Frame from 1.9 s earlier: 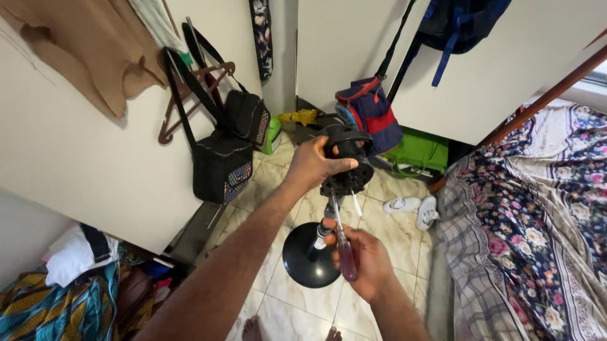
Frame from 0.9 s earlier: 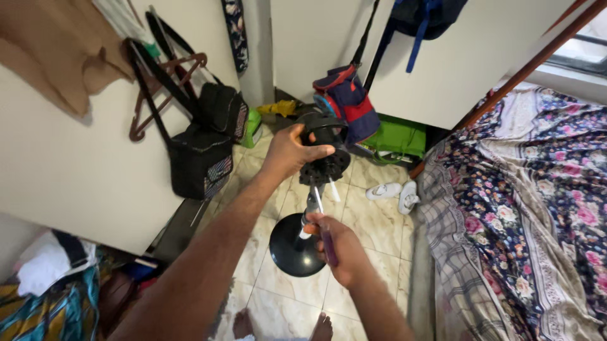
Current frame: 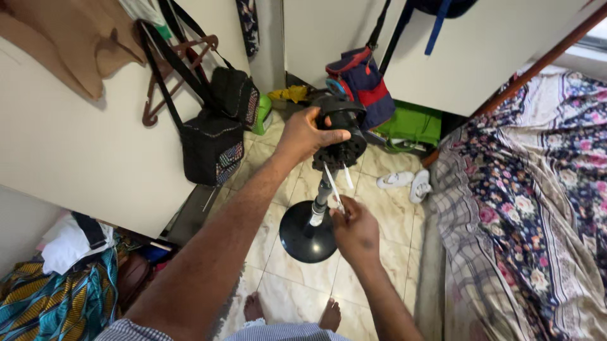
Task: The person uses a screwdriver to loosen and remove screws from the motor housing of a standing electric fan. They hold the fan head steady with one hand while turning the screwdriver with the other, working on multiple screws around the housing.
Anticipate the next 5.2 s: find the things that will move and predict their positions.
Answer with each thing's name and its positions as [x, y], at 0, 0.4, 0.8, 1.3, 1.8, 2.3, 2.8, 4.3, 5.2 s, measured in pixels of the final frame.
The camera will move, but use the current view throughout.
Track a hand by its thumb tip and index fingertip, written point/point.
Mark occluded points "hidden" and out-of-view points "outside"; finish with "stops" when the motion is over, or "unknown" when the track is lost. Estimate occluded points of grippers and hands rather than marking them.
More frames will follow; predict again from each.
purple-handled screwdriver: [340, 204] [340, 203] [340, 206] [335, 211] [336, 211] [336, 202] [337, 200] [333, 207] [350, 215]
left hand: [348, 137]/[335, 121] [347, 136]/[338, 115] [347, 133]/[335, 119] [345, 134]/[333, 119] [343, 133]/[331, 117] [343, 133]/[330, 117] [343, 131]/[330, 112] [307, 152]/[300, 140] [346, 136]/[335, 110]
right hand: [333, 208]/[340, 194] [336, 210]/[342, 193] [345, 199]/[328, 194] [336, 205]/[322, 200] [334, 204]/[323, 202] [332, 208]/[331, 198] [336, 205]/[330, 198] [338, 211]/[338, 202] [362, 211]/[349, 210]

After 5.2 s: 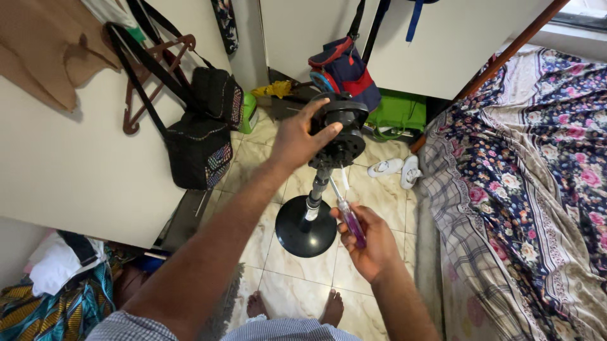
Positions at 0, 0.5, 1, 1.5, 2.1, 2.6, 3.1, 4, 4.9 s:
purple-handled screwdriver: [345, 210] [345, 213] [345, 213] [345, 210] [344, 207] [339, 209] [342, 208] [338, 199] [337, 199]
left hand: [335, 132]/[321, 107] [329, 130]/[316, 113] [322, 135]/[308, 114] [296, 163]/[302, 161] [309, 170]/[302, 167] [308, 167]/[306, 166] [316, 162]/[306, 171] [312, 156]/[310, 167] [309, 156]/[307, 161]
right hand: [356, 205]/[343, 206] [346, 218]/[347, 207] [356, 210]/[339, 212] [352, 206]/[346, 205] [351, 206]/[348, 201] [351, 206]/[335, 210] [344, 210]/[344, 203] [351, 203]/[343, 197] [338, 202]/[343, 194]

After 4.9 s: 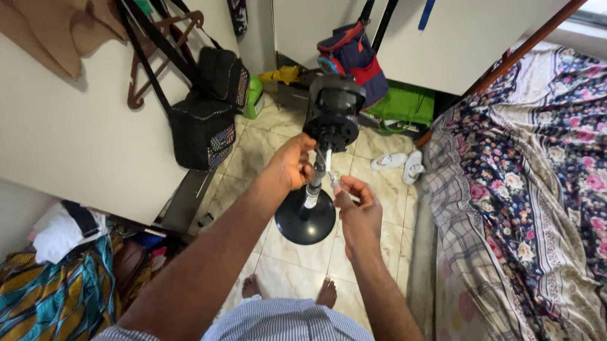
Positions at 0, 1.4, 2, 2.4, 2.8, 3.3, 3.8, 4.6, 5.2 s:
purple-handled screwdriver: [336, 185] [321, 222] [393, 171] [364, 145] [358, 123] [359, 116] [359, 119] [358, 107] [351, 107]
black standing fan without blades: [331, 133] [331, 133] [331, 133] [329, 131] [324, 121] [324, 118] [325, 121] [311, 100] [316, 95]
left hand: [311, 140]/[309, 145] [277, 177]/[284, 172] [292, 118]/[295, 108] [330, 121]/[321, 73] [321, 86]/[320, 76] [318, 82]/[319, 72] [341, 90]/[322, 81] [324, 54]/[311, 60] [332, 55]/[319, 51]
right hand: [337, 188]/[342, 181] [330, 229]/[322, 216] [372, 176]/[380, 169] [342, 142]/[356, 134] [340, 123]/[348, 118] [344, 117]/[347, 115] [345, 122]/[349, 118] [355, 115]/[353, 111] [340, 112]/[342, 109]

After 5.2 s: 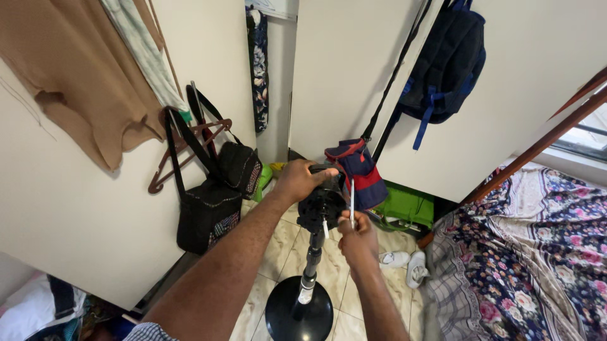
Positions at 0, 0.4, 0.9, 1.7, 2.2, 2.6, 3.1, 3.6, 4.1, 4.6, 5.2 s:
purple-handled screwdriver: [352, 216] [352, 202] [351, 208] [340, 229] [338, 227] [340, 232] [339, 233] [338, 230] [359, 251] [371, 254] [359, 264]
black standing fan without blades: [321, 208] [319, 210] [316, 206] [319, 207] [319, 205] [319, 204] [319, 204] [323, 207] [333, 215] [336, 221] [337, 224]
left hand: [336, 174]/[325, 166] [334, 175]/[324, 168] [329, 168]/[320, 167] [333, 165]/[323, 164] [334, 164]/[321, 166] [333, 161]/[320, 166] [333, 161]/[320, 165] [338, 167]/[326, 166] [350, 177]/[340, 172] [353, 184]/[339, 179] [354, 187]/[339, 186]
right hand: [341, 220]/[344, 217] [334, 200]/[345, 205] [343, 213]/[345, 201] [342, 231]/[343, 223] [342, 228]/[339, 219] [347, 226]/[337, 219] [345, 227]/[337, 219] [343, 234]/[341, 228] [370, 251]/[358, 237] [390, 257]/[380, 256] [370, 266]/[365, 269]

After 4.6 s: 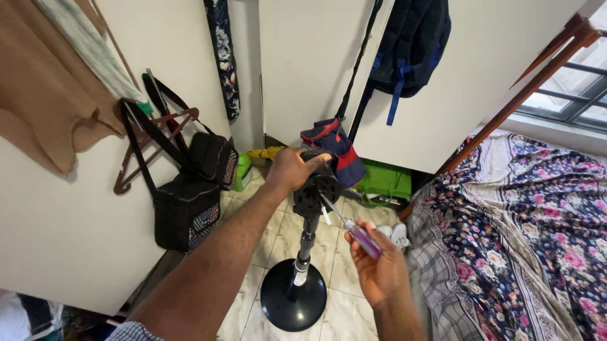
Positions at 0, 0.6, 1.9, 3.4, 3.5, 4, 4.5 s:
purple-handled screwdriver: [352, 227] [342, 238] [377, 257] [346, 209] [346, 207] [348, 207] [355, 210]
black standing fan without blades: [315, 199] [316, 201] [319, 211] [315, 213] [315, 213] [312, 215] [317, 213]
left hand: [329, 160]/[316, 157] [330, 163]/[316, 164] [333, 179]/[322, 168] [320, 178]/[316, 175] [319, 179]/[315, 176] [317, 178]/[315, 175] [317, 183]/[312, 166]
right hand: [371, 228]/[361, 228] [352, 239]/[348, 242] [351, 259]/[363, 263] [318, 219]/[341, 199] [318, 219]/[340, 203] [315, 216]/[338, 212] [337, 208]/[343, 215]

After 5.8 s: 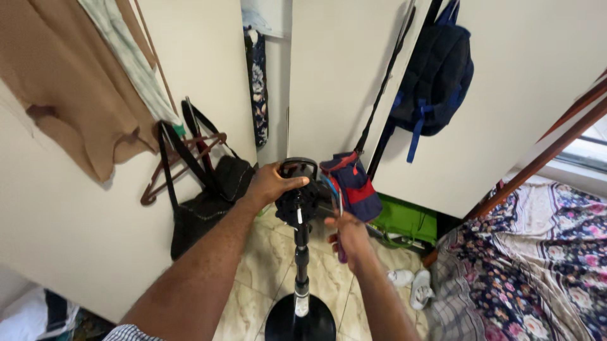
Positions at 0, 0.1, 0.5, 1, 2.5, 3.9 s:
purple-handled screwdriver: [340, 227] [339, 224] [335, 207] [314, 190] [317, 173] [317, 169]
black standing fan without blades: [299, 210] [296, 205] [295, 195] [290, 180] [290, 164] [293, 167]
left hand: [306, 183]/[293, 168] [303, 176]/[294, 165] [302, 164]/[290, 154] [295, 149]/[286, 146] [292, 131]/[287, 130] [285, 120]/[284, 134]
right hand: [335, 220]/[330, 215] [333, 225]/[329, 213] [328, 206]/[325, 210] [304, 183]/[303, 188] [307, 168]/[306, 172] [311, 168]/[309, 174]

